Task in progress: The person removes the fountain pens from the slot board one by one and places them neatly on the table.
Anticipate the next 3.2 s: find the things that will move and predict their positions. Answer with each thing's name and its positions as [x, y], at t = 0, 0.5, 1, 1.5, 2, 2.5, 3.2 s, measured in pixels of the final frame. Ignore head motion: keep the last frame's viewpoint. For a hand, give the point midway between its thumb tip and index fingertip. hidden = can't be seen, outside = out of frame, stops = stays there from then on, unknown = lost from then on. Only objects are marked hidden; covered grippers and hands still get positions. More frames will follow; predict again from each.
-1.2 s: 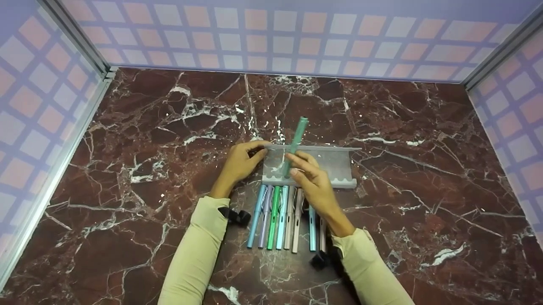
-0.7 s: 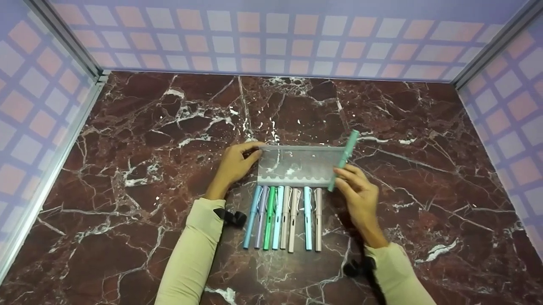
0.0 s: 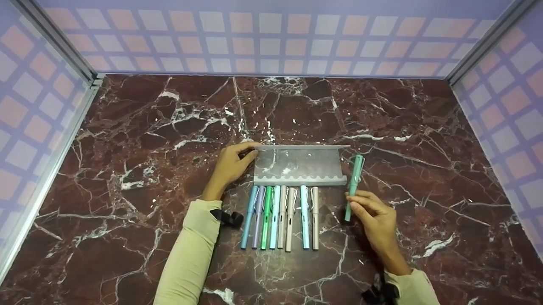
mint green fountain pen: [354, 187] [353, 188] [344, 196] [337, 212] [334, 217] [324, 218] [315, 218]
right hand: [346, 196] [345, 198] [341, 197] [334, 213] [333, 218] [325, 217] [313, 218]

